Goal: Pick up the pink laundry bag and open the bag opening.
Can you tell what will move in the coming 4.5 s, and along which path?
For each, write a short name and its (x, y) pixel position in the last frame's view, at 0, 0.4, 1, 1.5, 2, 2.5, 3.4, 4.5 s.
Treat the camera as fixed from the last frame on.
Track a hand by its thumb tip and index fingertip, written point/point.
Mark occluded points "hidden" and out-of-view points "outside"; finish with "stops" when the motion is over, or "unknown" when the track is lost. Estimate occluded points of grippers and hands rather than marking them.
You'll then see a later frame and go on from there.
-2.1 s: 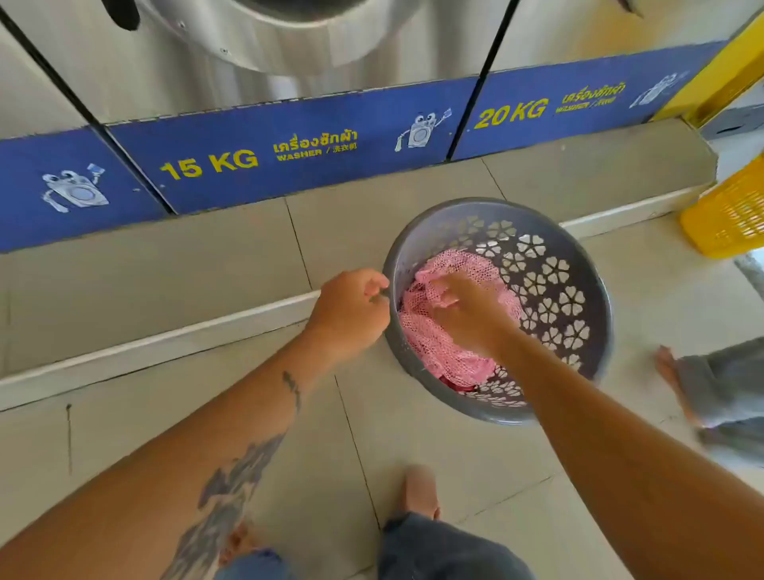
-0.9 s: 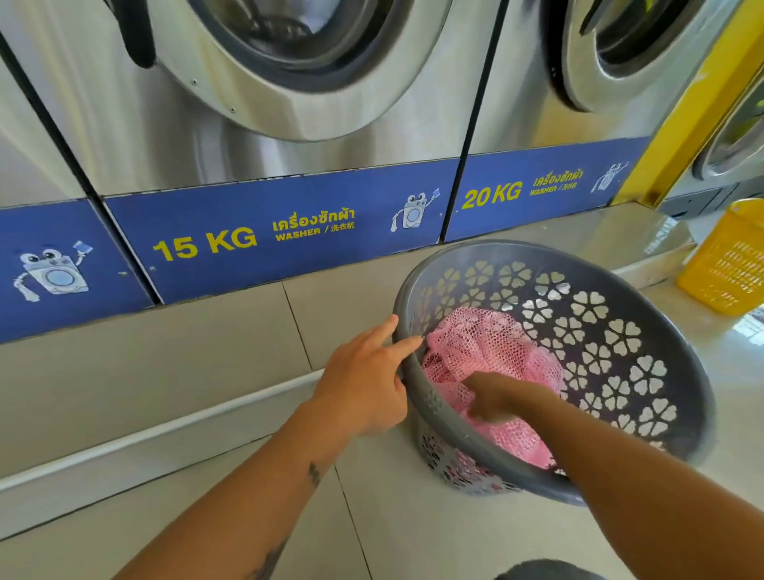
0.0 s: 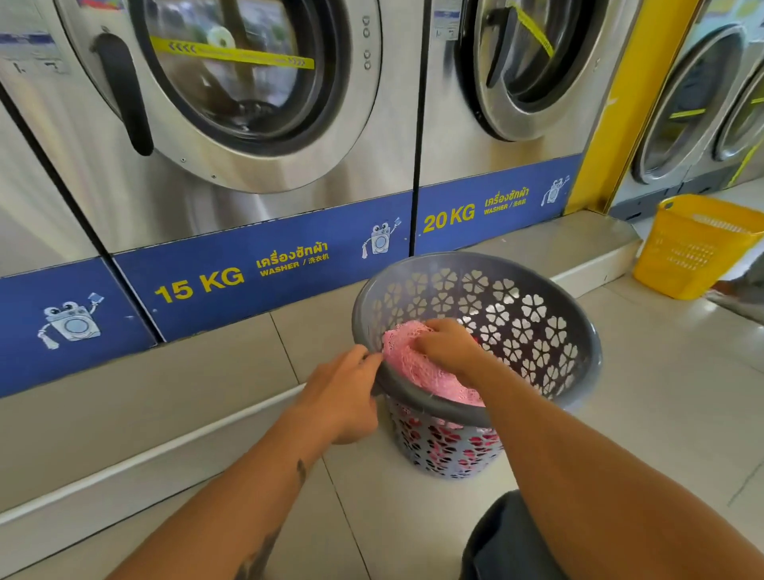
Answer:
pink mesh laundry bag: (425, 364) (416, 351) (403, 338) (343, 339) (335, 346) (327, 349) (230, 329) (223, 504)
left hand: (373, 392)/(382, 353) (358, 346)/(373, 346) (338, 310)/(348, 310) (284, 353)/(294, 326) (336, 381)/(322, 324) (299, 338)/(303, 344) (115, 284)/(118, 259) (178, 382)/(183, 379)
right hand: (423, 345)/(423, 345) (406, 314)/(410, 315) (392, 327)/(395, 300) (370, 359)/(371, 289) (380, 360)/(357, 345) (371, 359)/(356, 326) (240, 287)/(230, 290) (249, 436)/(246, 441)

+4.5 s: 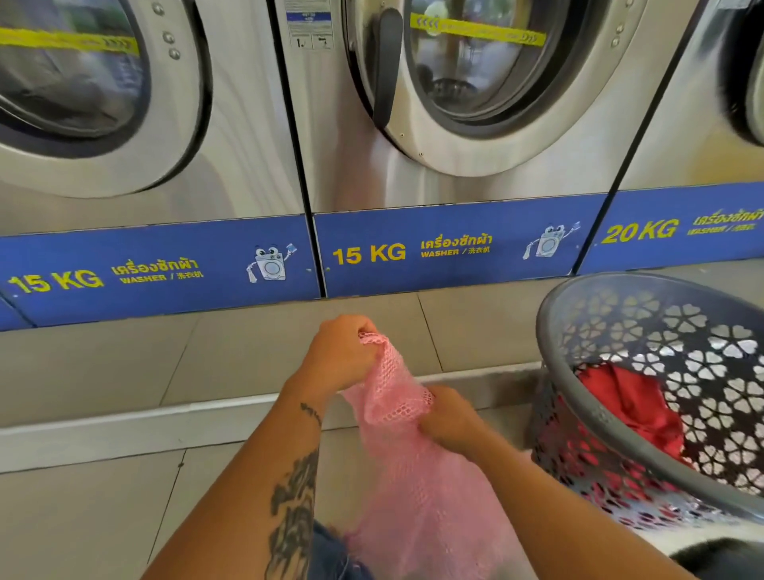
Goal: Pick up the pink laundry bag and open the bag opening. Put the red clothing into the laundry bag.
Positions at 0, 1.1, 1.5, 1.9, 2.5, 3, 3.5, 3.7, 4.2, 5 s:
pink mesh laundry bag: (420, 478) (461, 466) (454, 422) (437, 395) (453, 417) (486, 435) (470, 413) (459, 396) (466, 433) (484, 418)
red garment: (633, 407) (633, 407) (633, 407) (633, 407) (633, 407) (633, 407) (633, 407) (633, 407) (633, 407) (632, 436)
left hand: (377, 346)/(381, 344) (438, 348)/(450, 347) (383, 335)/(384, 332) (391, 302)/(393, 302) (433, 337)/(427, 325) (489, 351)/(483, 338) (448, 297)/(455, 310) (423, 288)/(432, 283) (467, 332)/(469, 337) (506, 341)/(496, 356)
right hand: (418, 413)/(411, 416) (438, 390)/(440, 375) (459, 329)/(458, 331) (453, 316)/(447, 316) (493, 343)/(494, 354) (485, 338)/(503, 319) (476, 360)/(477, 364) (481, 347)/(471, 341) (583, 327)/(565, 317) (573, 446)/(569, 400)

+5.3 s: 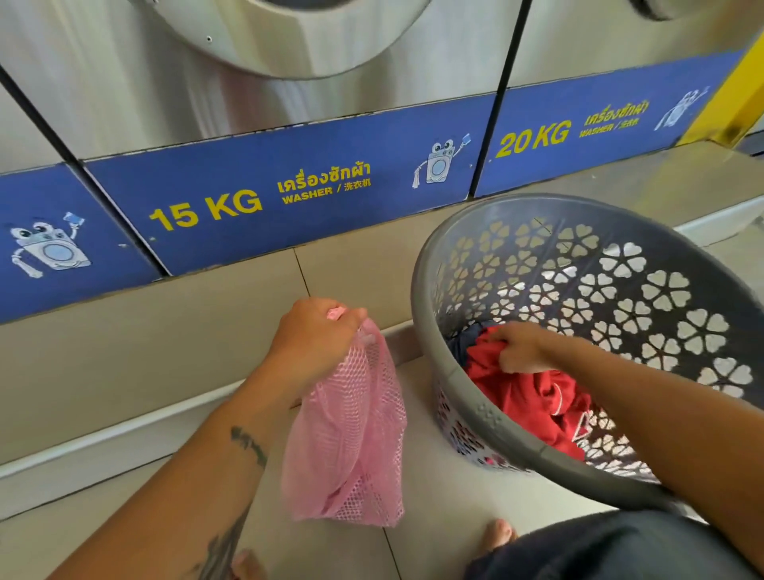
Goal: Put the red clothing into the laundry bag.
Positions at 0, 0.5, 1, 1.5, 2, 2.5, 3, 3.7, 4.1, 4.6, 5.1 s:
pink mesh laundry bag: (349, 431) (324, 480) (318, 492) (298, 489) (179, 521) (147, 517) (147, 496) (233, 436) (226, 414) (229, 397) (212, 387)
red garment: (531, 392) (528, 383) (494, 392) (485, 361) (303, 439) (202, 556) outside (297, 473) (302, 454) (299, 432) (252, 452)
left hand: (361, 306)/(348, 336) (300, 324)/(281, 370) (313, 330)/(306, 358) (279, 316)/(273, 358) (207, 332)/(217, 345) (200, 330)/(215, 348) (231, 328)/(252, 329) (255, 348)/(286, 329) (206, 337)/(220, 316) (216, 330)/(234, 314) (232, 311)/(243, 301)
right hand: (508, 364)/(490, 358) (524, 343)/(506, 327) (494, 393)/(455, 380) (503, 302)/(521, 275) (259, 457)/(232, 403) (237, 463)/(209, 408) (241, 410)/(211, 385) (289, 348)/(301, 335) (290, 444)/(281, 386) (298, 435)/(345, 371) (283, 413)/(271, 396)

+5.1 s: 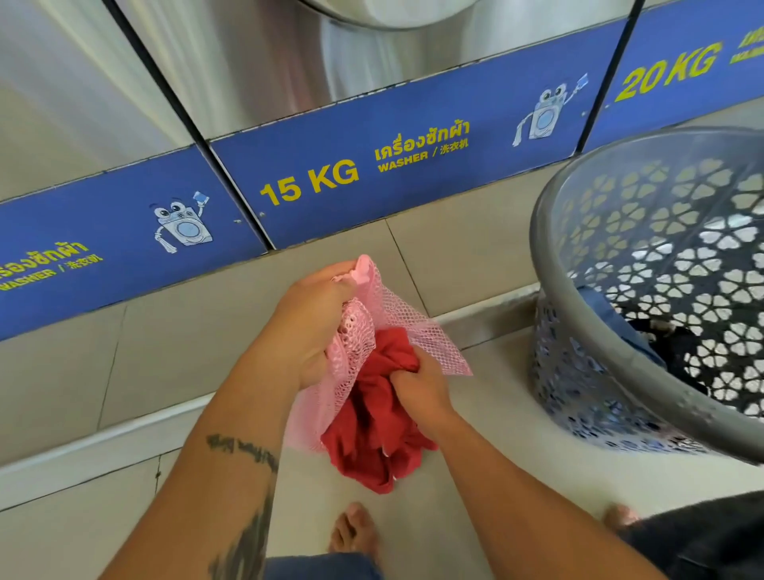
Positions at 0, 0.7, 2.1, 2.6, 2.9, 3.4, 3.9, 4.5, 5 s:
pink mesh laundry bag: (352, 347) (318, 392) (424, 464) (382, 504) (378, 501) (387, 473) (402, 453) (369, 448) (454, 473)
red garment: (376, 413) (418, 406) (478, 435) (465, 470) (453, 469) (438, 468) (437, 459) (408, 424) (506, 474)
left hand: (366, 274)/(377, 263) (305, 295)/(348, 238) (390, 371)/(422, 329) (410, 348)/(439, 351) (408, 341)/(446, 353) (395, 320)/(423, 327) (419, 321)/(446, 328) (337, 274)/(370, 267) (452, 309)/(463, 323)
right hand: (397, 379)/(384, 362) (396, 351)/(398, 326) (460, 433)/(444, 396) (367, 419)/(377, 363) unknown

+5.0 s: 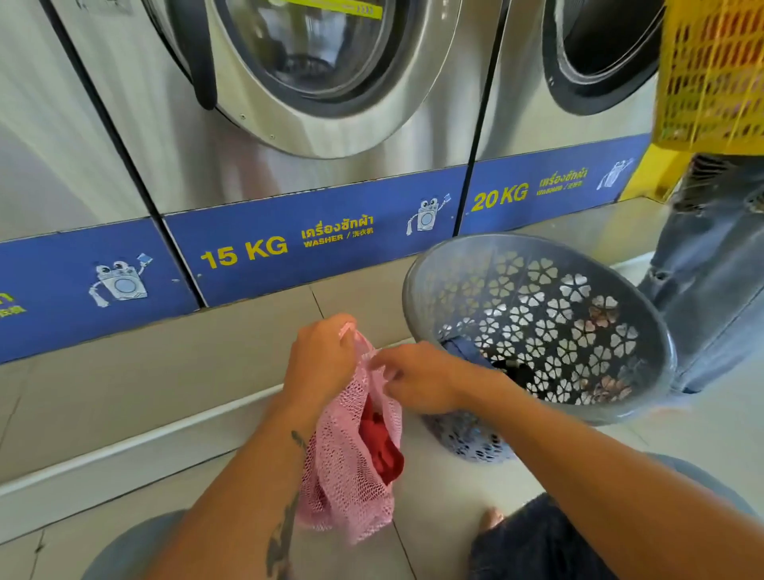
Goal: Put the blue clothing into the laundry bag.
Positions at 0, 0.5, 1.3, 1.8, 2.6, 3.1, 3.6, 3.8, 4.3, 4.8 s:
pink mesh laundry bag: (344, 448) (374, 411) (367, 400) (354, 445) (342, 455) (338, 457) (317, 490) (293, 505) (309, 450) (305, 430)
red garment: (380, 445) (407, 423) (399, 403) (393, 431) (383, 449) (382, 448) (382, 491) (385, 485) (349, 423) (356, 460)
blue garment: (466, 353) (475, 364) (475, 381) (506, 368) (464, 368) (479, 359) (353, 376) (327, 439) (296, 453) (336, 440)
left hand: (344, 332)/(352, 343) (386, 307)/(398, 301) (366, 319)/(373, 328) (349, 340)/(360, 349) (336, 339)/(347, 350) (336, 336)/(347, 342) (315, 331)/(321, 337) (279, 350)/(282, 375) (296, 334)/(302, 358) (303, 320)/(309, 338)
right hand: (393, 382)/(371, 369) (480, 361)/(472, 331) (461, 396)/(446, 381) (520, 352)/(511, 347) (423, 350)/(424, 306) (443, 332)/(455, 328) (365, 316)/(376, 318) (348, 402)/(351, 404) (286, 394)/(295, 373) (327, 407)/(340, 373)

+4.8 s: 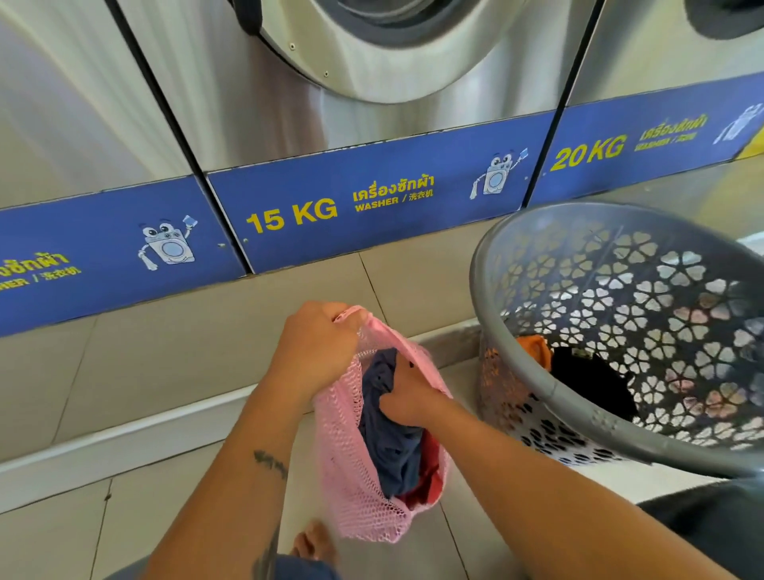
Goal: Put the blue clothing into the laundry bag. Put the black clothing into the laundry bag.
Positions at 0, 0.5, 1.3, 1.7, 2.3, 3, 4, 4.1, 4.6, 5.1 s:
pink mesh laundry bag: (364, 437) (396, 460) (415, 399) (423, 389) (410, 433) (367, 509) (347, 526) (355, 553) (348, 507) (359, 434)
red garment: (424, 478) (453, 512) (458, 442) (461, 427) (462, 483) (446, 542) hidden hidden (404, 523) hidden
blue garment: (389, 431) (423, 449) (440, 396) (445, 390) (441, 424) (418, 499) hidden hidden (388, 514) (403, 484)
black garment: (591, 383) (591, 383) (591, 408) (585, 405) (588, 356) (447, 379) (394, 427) (380, 433) (408, 389) (397, 405)
left hand: (363, 306)/(369, 326) (392, 310)/(395, 336) (424, 278)/(433, 299) (434, 275)/(436, 298) (421, 297)/(433, 316) (348, 348)/(370, 363) (338, 322)/(329, 360) (342, 323)/(341, 357) (377, 332)/(385, 353) (347, 292)/(349, 310)
right hand: (380, 395)/(393, 356) (500, 378)/(470, 353) (551, 413)/(541, 356) (560, 433)/(536, 389) (599, 353)/(577, 306) (480, 425)/(460, 375) (405, 480)/(402, 446) (395, 503)/(387, 468) (347, 403)/(348, 364) (340, 435)/(331, 436)

